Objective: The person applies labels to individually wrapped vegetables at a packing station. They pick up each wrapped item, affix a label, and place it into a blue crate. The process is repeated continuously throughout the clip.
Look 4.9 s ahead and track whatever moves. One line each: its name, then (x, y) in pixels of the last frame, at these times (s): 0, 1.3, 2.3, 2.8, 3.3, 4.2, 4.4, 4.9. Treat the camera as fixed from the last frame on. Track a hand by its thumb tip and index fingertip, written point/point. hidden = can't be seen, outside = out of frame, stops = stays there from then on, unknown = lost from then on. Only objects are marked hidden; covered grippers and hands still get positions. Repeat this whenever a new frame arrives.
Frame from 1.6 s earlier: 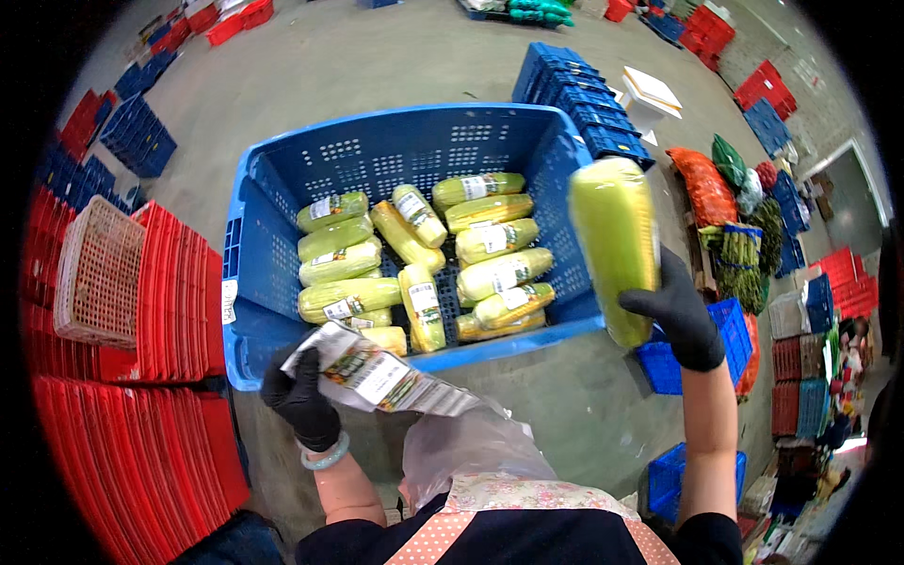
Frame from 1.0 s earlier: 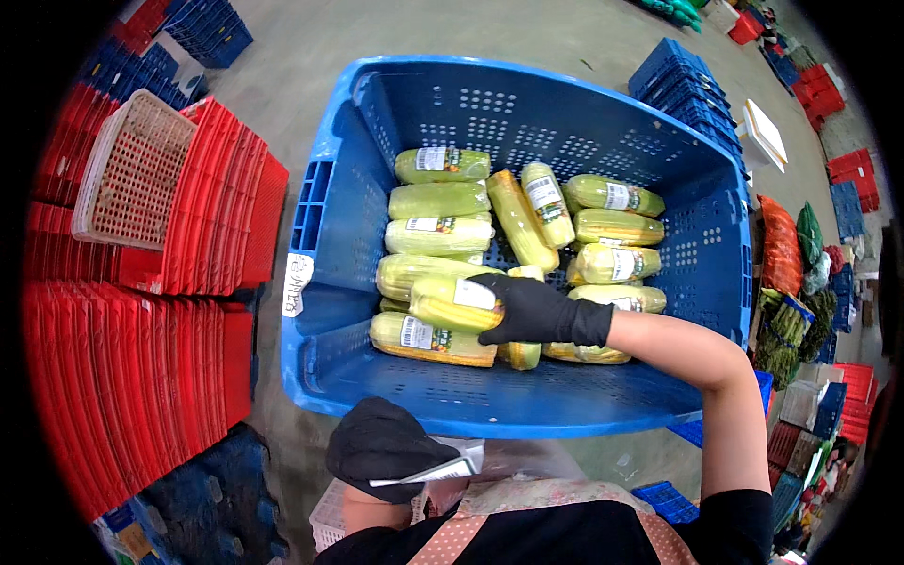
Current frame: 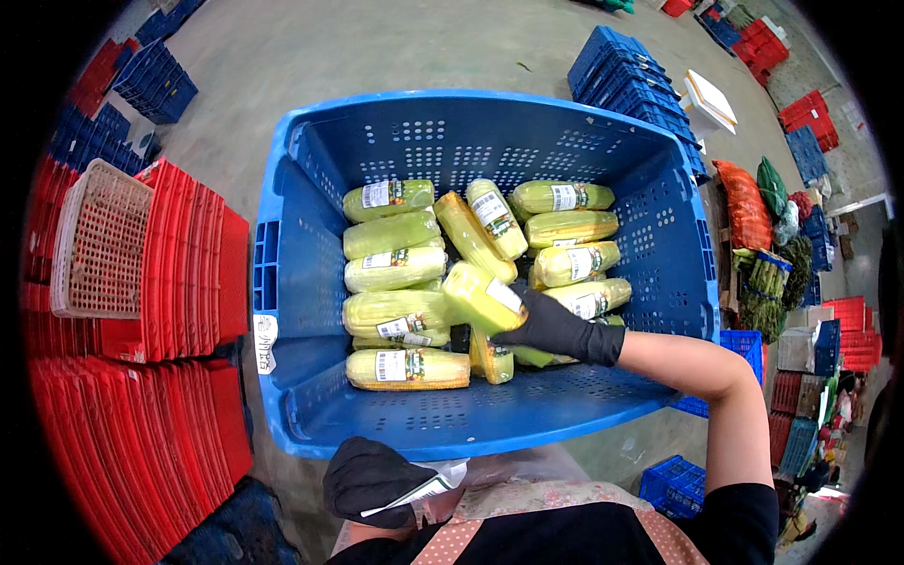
strip of printed labels: (421, 492) (434, 485) (636, 463) outside outside outside outside outside
wrapped corn cob: (487, 301) (381, 192) (397, 189) stops
left hand: (429, 463)/(417, 460) (429, 477)/(422, 473) (631, 465)/(639, 449) outside outside outside outside outside
right hand: (493, 342)/(493, 299) (406, 208)/(390, 172) (681, 459)/(688, 436) outside outside outside outside outside

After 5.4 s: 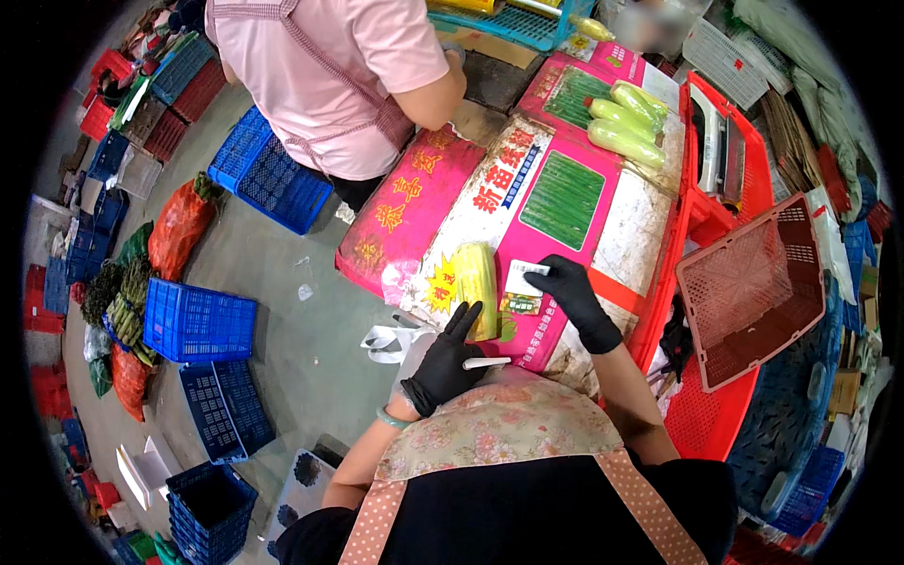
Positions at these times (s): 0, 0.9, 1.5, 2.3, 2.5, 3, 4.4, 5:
strip of printed labels: (484, 363) (484, 364) (477, 365) (480, 356) (479, 363) (325, 513) outside outside
wrapped corn cob: (476, 290) (479, 289) (475, 290) (478, 283) (463, 283) hidden outside outside
barcode label sticker: (524, 287) (503, 288) (495, 286) (486, 274) (470, 276) hidden outside outside
left hand: (491, 370)/(496, 355) (487, 373)/(479, 318) (486, 373)/(474, 317) (484, 360)/(470, 307) (482, 364)/(471, 325) (313, 516)/(300, 503) outside outside
right hand: (529, 276)/(532, 273) (496, 280)/(503, 277) (488, 281)/(495, 272) (481, 272)/(493, 254) (458, 286)/(474, 260) (311, 395)/(300, 363) outside outside

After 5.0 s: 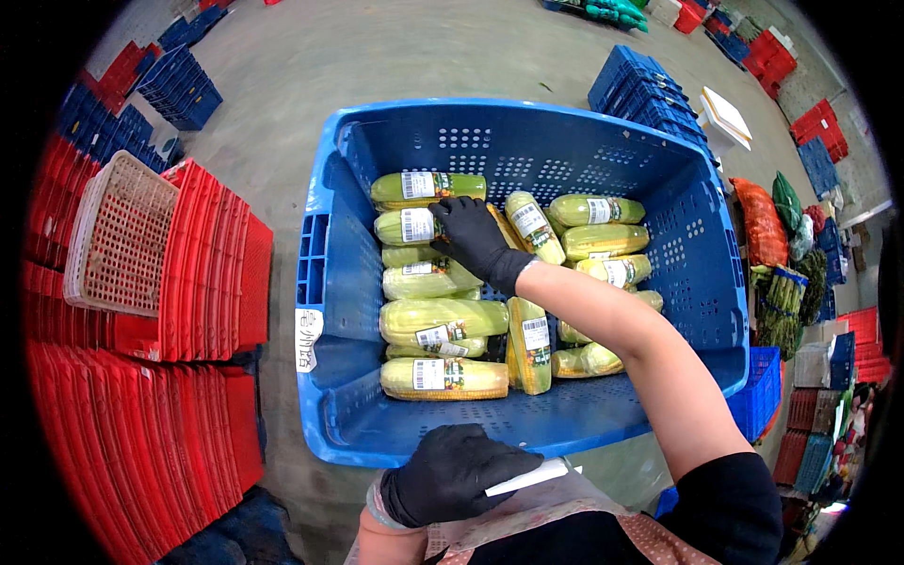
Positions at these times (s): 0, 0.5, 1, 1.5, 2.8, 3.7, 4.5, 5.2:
strip of printed labels: (527, 477) (510, 462) (651, 489) (654, 496) outside outside outside outside
left hand: (509, 486)/(537, 457) (513, 467)/(530, 446) (643, 493)/(654, 479) (663, 503)/(666, 492) outside outside outside outside
right hand: (437, 241)/(433, 208) (518, 240)/(525, 183) (648, 503)/(659, 477) (656, 506)/(658, 504) outside outside outside outside

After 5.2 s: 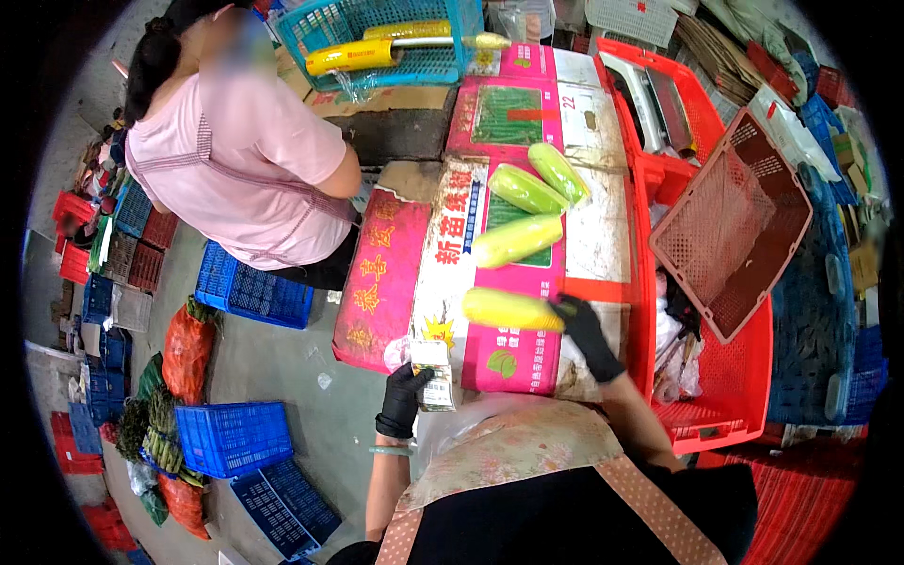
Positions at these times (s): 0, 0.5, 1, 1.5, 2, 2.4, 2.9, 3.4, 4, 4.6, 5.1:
strip of printed labels: (432, 376) (440, 351) (487, 402) (483, 395) (480, 396) (479, 396) (478, 396) (476, 397) (470, 395) (419, 484) outside
wrapped yellow corn cob: (513, 311) (462, 325) (459, 325) (458, 323) (455, 323) (454, 323) (454, 324) (454, 324) (448, 324) (335, 528) outside
barcode label sticker: (429, 359) (437, 337) (486, 299) (486, 317) (475, 320) (475, 319) (471, 318) (465, 315) (449, 317) hidden hidden
left hand: (429, 371)/(433, 359) (436, 349)/(439, 343) (489, 404)/(481, 389) (479, 398)/(476, 382) (477, 399)/(472, 385) (476, 400)/(473, 385) (476, 401)/(473, 384) (474, 401)/(470, 388) (466, 398)/(463, 384) (411, 483)/(384, 466) outside
right hand: (546, 307)/(555, 297) (472, 356)/(480, 346) (503, 303)/(497, 304) (489, 317)/(487, 313) (480, 318)/(478, 317) (479, 319)/(478, 315) (475, 315)/(475, 315) (453, 300)/(469, 300) (476, 309)/(478, 288) (389, 375)/(385, 344) outside

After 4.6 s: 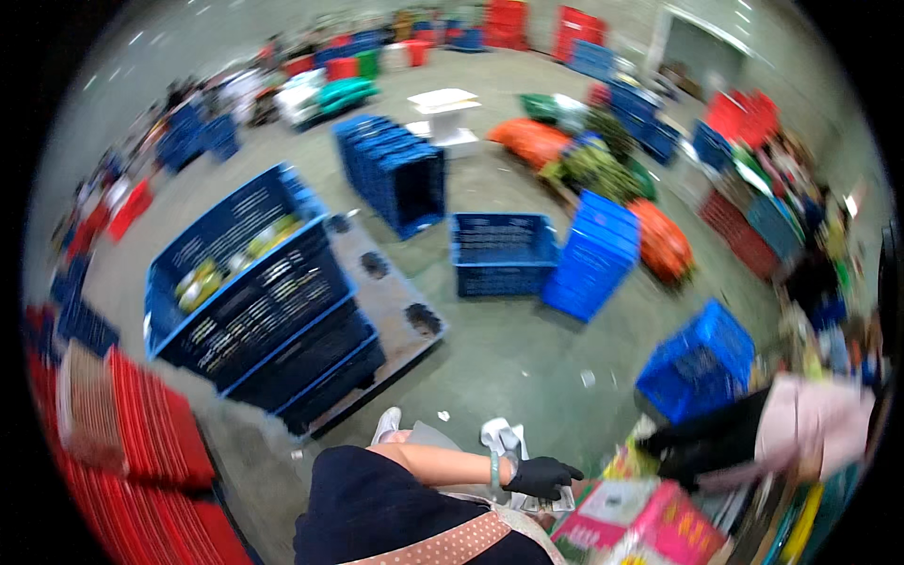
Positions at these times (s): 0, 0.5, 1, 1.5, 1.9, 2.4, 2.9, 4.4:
strip of printed labels: (545, 499) (263, 306) (202, 314) (192, 314) (283, 300) (492, 476) outside outside
wrapped yellow corn cob: (576, 420) (476, 231) (203, 319) stops
barcode label sticker: hidden hidden hidden hidden hidden (508, 484) outside outside
left hand: (553, 495)/(579, 480) (254, 301)/(254, 298) (202, 331)/(196, 305) (194, 323)/(186, 305) (283, 290)/(295, 279) (508, 476)/(510, 470) outside outside
right hand: (625, 503)/(644, 507) (473, 246)/(471, 248) (221, 309)/(201, 298) (207, 304)/(190, 285) (284, 272)/(288, 242) (503, 492)/(515, 494) outside outside

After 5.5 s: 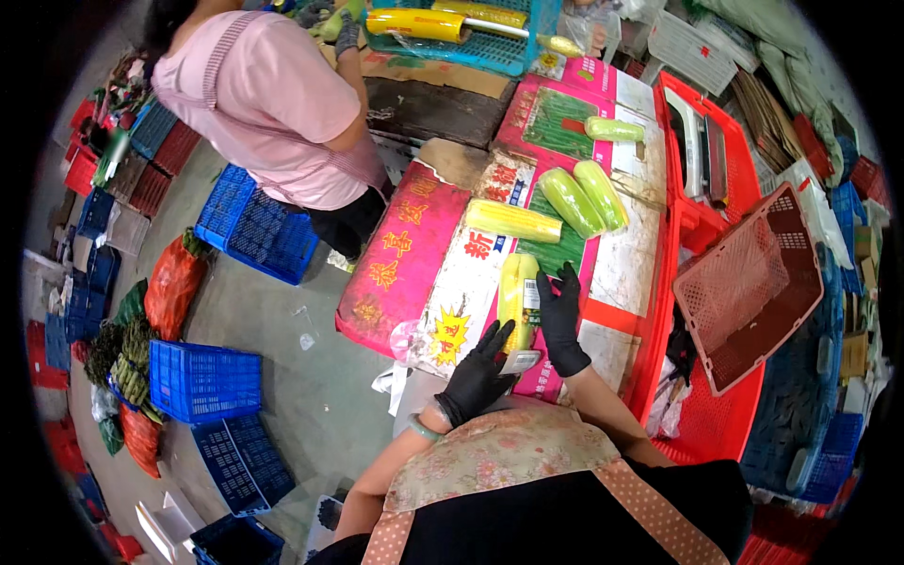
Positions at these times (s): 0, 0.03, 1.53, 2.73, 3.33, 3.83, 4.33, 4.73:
strip of printed labels: (518, 363) (520, 362) outside hidden outside (424, 510) (412, 393) (416, 328)
wrapped green-yellow corn cob: (518, 301) (518, 302) outside outside hidden hidden hidden hidden
left hand: (517, 375)/(512, 327) (517, 375)/(516, 327) outside outside outside (415, 509)/(414, 490) (413, 393)/(414, 372) (424, 312)/(425, 305)
right hand: (537, 280)/(559, 268) (534, 278)/(557, 265) (288, 557)/(286, 543) outside outside (437, 507)/(434, 491) (435, 389)/(437, 376) (522, 280)/(549, 238)

